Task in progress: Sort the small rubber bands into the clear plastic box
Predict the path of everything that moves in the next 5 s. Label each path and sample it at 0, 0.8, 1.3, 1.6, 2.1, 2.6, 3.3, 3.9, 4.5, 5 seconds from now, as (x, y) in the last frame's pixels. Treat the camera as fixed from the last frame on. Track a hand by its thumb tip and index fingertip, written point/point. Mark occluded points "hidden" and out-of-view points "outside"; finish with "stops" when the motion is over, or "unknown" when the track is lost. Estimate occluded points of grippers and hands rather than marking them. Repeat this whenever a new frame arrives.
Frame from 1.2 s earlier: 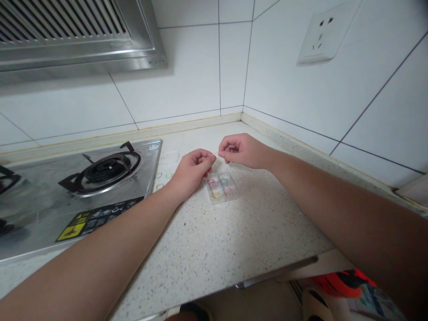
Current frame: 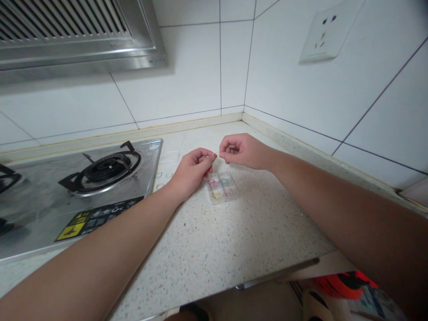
small pale yellow rubber band: (218, 156) (219, 157) (219, 157) (219, 156) (218, 154) (218, 154) (219, 150) (225, 146) (227, 147) (221, 146)
right hand: (219, 158)/(222, 157) (220, 160)/(223, 158) (220, 159)/(224, 158) (220, 157)/(221, 157) (220, 155)/(220, 156) (220, 153)/(222, 153) (219, 151)/(223, 151) (220, 146)/(221, 148) stops

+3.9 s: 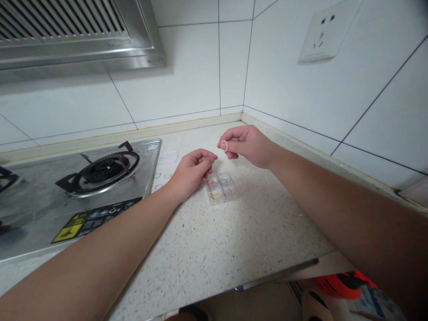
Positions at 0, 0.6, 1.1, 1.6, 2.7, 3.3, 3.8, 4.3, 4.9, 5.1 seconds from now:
small pale yellow rubber band: (224, 146) (225, 147) (219, 146) (221, 143) (211, 179) (213, 192) hidden hidden hidden hidden
left hand: (216, 158)/(217, 160) (216, 158)/(217, 160) (217, 157)/(217, 160) (217, 159)/(218, 161) (215, 163)/(217, 161) (216, 159)/(217, 160) (210, 163)/(213, 163) (160, 168)/(160, 170) (174, 176)/(176, 178) (172, 175)/(172, 177)
right hand: (219, 147)/(220, 149) (221, 146)/(219, 149) (219, 148)/(219, 149) (219, 147)/(225, 147) (213, 179)/(214, 177) (217, 189)/(213, 187) (226, 153)/(227, 156) stops

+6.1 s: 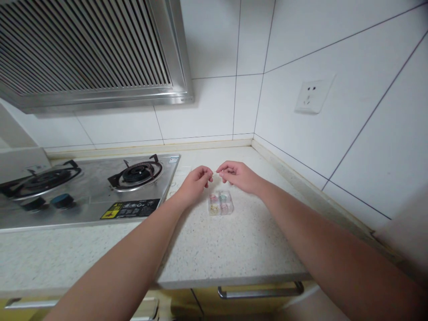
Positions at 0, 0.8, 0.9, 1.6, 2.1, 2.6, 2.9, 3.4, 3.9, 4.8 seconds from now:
left hand: (214, 172)/(212, 177) (218, 172)/(217, 178) (217, 172)/(217, 178) (217, 173)/(218, 176) (219, 173)/(219, 178) (220, 177)/(218, 178) (221, 178)/(220, 180) (224, 179)/(224, 182) (222, 177)/(223, 182) (219, 172)/(219, 174)

